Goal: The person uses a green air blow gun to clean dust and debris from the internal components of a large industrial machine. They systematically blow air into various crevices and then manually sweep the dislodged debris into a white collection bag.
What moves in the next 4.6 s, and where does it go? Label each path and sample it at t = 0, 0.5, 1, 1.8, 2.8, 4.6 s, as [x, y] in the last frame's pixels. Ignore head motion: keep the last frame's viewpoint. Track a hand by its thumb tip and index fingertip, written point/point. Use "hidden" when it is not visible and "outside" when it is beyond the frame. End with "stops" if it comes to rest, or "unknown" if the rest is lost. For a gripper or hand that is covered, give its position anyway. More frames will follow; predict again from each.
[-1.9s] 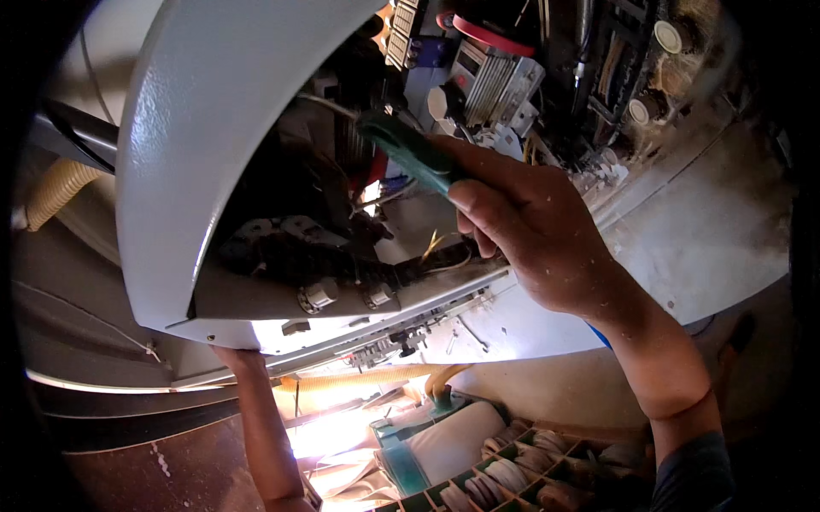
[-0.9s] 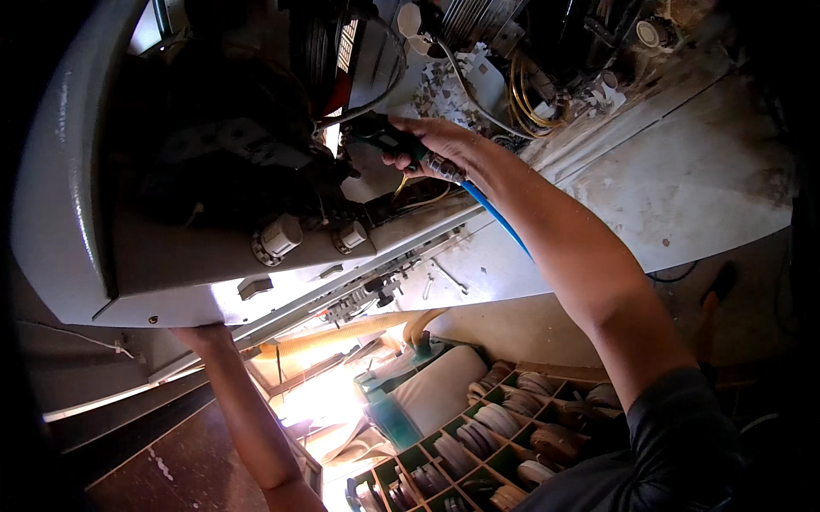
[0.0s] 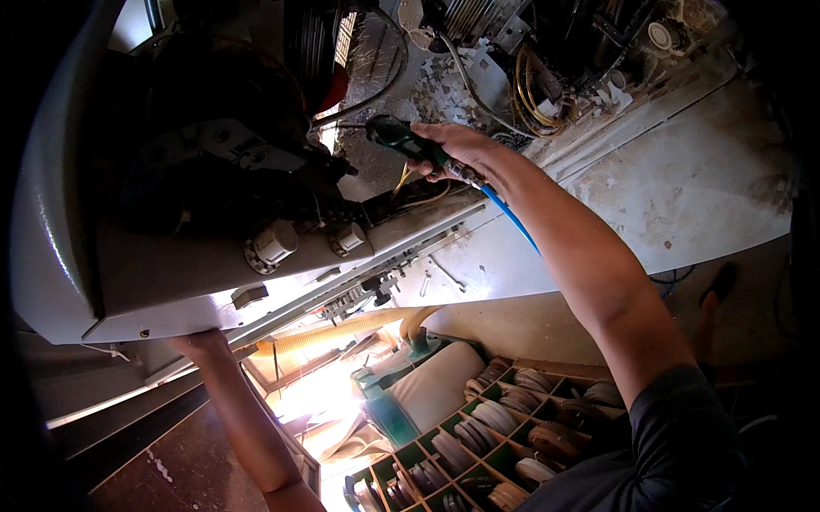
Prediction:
green air blow gun with blue hose: [402, 140] [423, 163] [383, 140] [371, 139] [414, 47] hidden
left hand: [163, 313]/[166, 292] [160, 311]/[165, 292] [159, 307]/[162, 287] [160, 307]/[165, 288] [158, 298]/[163, 279] [168, 283]/[177, 266]
right hand: [413, 123]/[405, 143] [430, 151]/[426, 169] [389, 123]/[386, 144] [377, 152]/[373, 134] [412, 50]/[409, 29] outside

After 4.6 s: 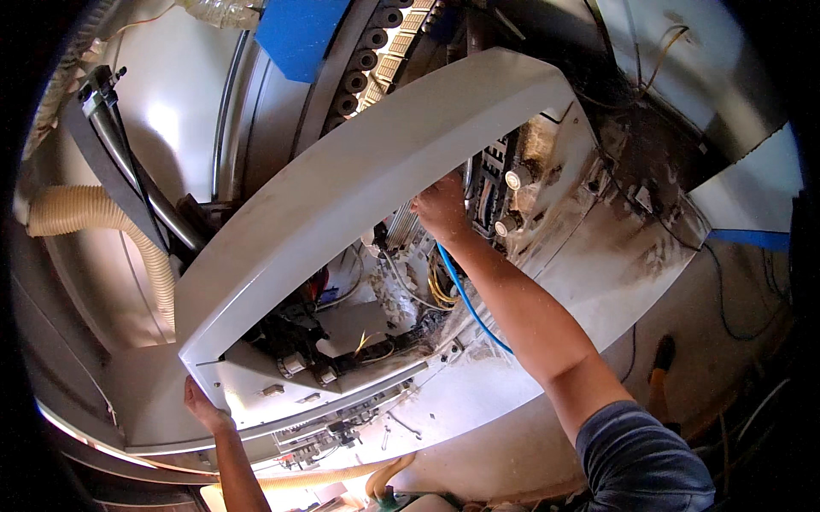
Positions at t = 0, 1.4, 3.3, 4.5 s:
green air blow gun with blue hose: hidden [385, 312] [712, 404] hidden
left hand: [191, 377]/[200, 369] [190, 384]/[191, 373] [374, 414]/[339, 403] [775, 241]/[783, 197]
right hand: [406, 181]/[408, 173] [401, 313]/[398, 308] [718, 403]/[709, 419] unknown

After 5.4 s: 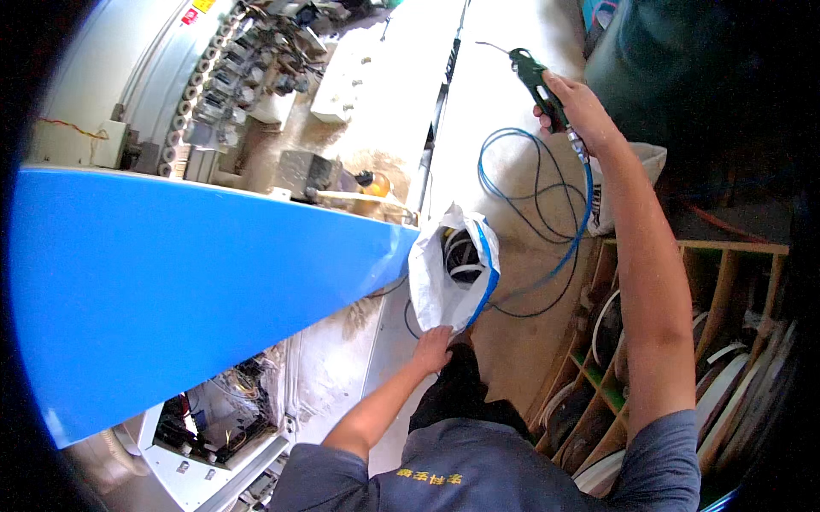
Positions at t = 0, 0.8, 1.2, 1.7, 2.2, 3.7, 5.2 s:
green air blow gun with blue hose: [537, 84] [274, 67] [261, 46] [186, 116] outside [250, 1] [544, 101]
right hand: [543, 75]/[534, 93] [230, 81]/[271, 67] [264, 32]/[258, 32] [196, 113]/[195, 108] [267, 5]/[273, 7] [254, 5]/outside [543, 94]/[545, 103]

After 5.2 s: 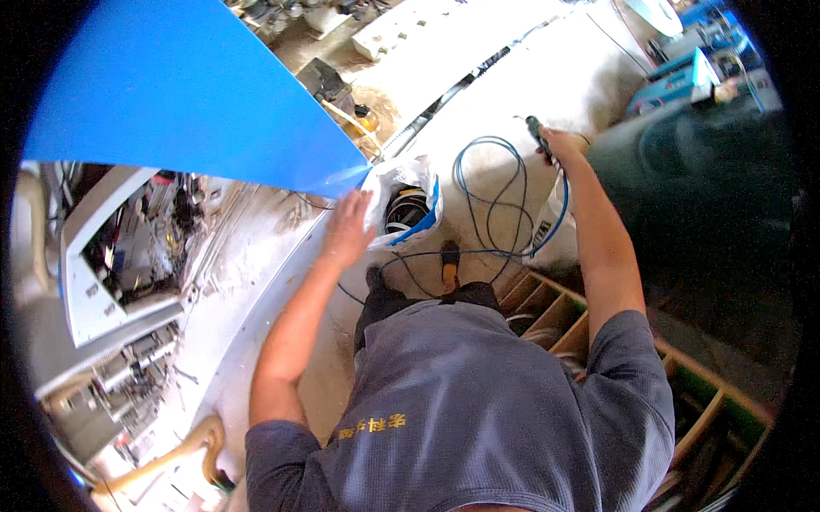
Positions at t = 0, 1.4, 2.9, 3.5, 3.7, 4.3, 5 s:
green air blow gun with blue hose: [537, 132] [390, 403] [309, 417] [275, 387] [271, 376] [262, 380] [308, 412]
white woven bag with blue stripe: [402, 205] [316, 293] [275, 382] [272, 368] [270, 357] [265, 361] [281, 377]
left hand: [369, 227]/[366, 193] [305, 348]/[306, 347] [241, 385]/[242, 371] [281, 341]/[286, 342] [280, 335]/[285, 334] [258, 348]/[257, 332] [258, 376]/[260, 362]
right hand: [539, 126]/[537, 133] [394, 408]/[385, 409] [300, 423]/[303, 423] [266, 393]/[273, 392] [258, 384]/[267, 381] [252, 388]/[260, 386] [295, 412]/[300, 412]

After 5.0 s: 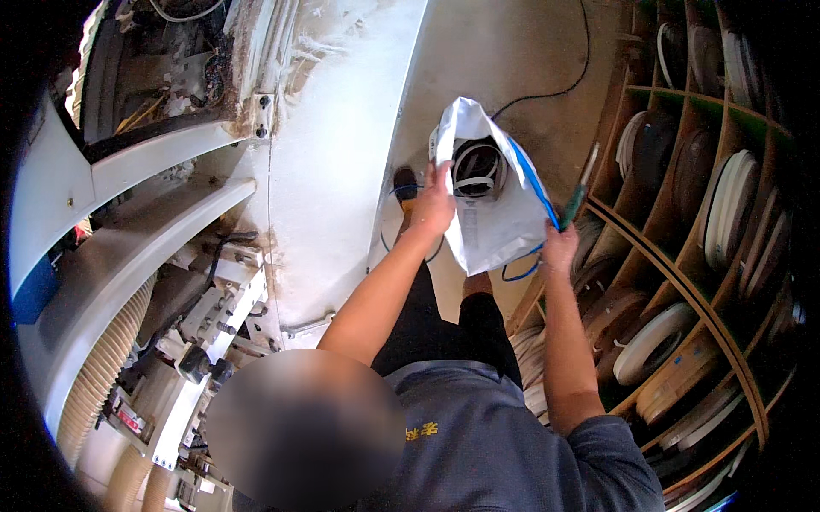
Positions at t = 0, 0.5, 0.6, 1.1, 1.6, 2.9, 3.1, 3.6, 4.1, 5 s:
green air blow gun with blue hose: [573, 205] [520, 205] [508, 198] [494, 186] [479, 201] [480, 220] [489, 224] [489, 229] [488, 233] [483, 225]
white woven bag with blue stripe: [487, 186] [461, 187] [479, 184] [448, 165] [444, 174] [448, 187] [458, 199] [458, 193] [465, 199] [450, 183]
pile of white edge-banding scraps: hidden hidden hidden hidden hidden [185, 122] [185, 125] [169, 139] [184, 151] [250, 182]
left hand: [454, 200]/[449, 165] [422, 217]/[412, 189] [451, 183]/[441, 174] [433, 178]/[419, 155] [428, 180]/[416, 152] [190, 67]/[180, 53] [191, 104]/[184, 89] [195, 148]/[199, 126] [165, 124]/[158, 109] [183, 137]/[183, 113]
right hand: [550, 221]/[553, 219] [501, 227]/[513, 221] [487, 224]/[499, 218] [471, 215]/[483, 208] [457, 230]/[472, 218] [461, 246]/[469, 224] [470, 251]/[481, 236] [468, 249]/[487, 237] [475, 254]/[483, 239] [463, 249]/[469, 239]

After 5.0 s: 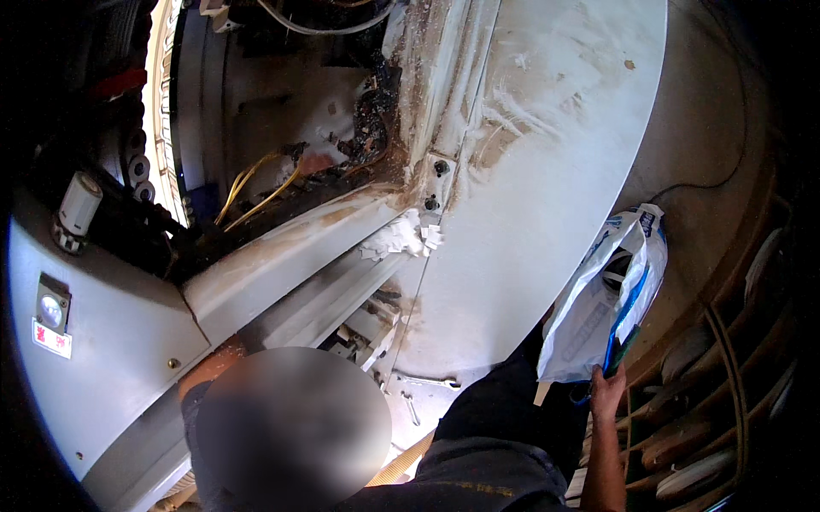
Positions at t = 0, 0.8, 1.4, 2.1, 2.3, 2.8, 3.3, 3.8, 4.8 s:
green air blow gun with blue hose: [621, 351] [627, 355] [635, 344] [640, 335] stops
pile of white edge-banding scraps: [402, 237] [408, 238] [403, 220] [470, 233] [470, 234] [465, 257] [468, 285] [468, 285] [490, 282]
left hand: [320, 157]/[321, 130] [315, 131]/[312, 112] [333, 206]/[330, 190] [470, 212]/[415, 201] [479, 226]/[443, 204] [531, 229]/[526, 197] [563, 269]/[566, 235] [527, 316]/[530, 286] [510, 250]/[485, 225]
right hand: [596, 369]/[604, 358] [596, 370]/[612, 358] [605, 364]/[612, 351] [611, 357]/[614, 349] [612, 354]/[617, 343] [611, 352]/[614, 351] [606, 353]/[612, 344] stops

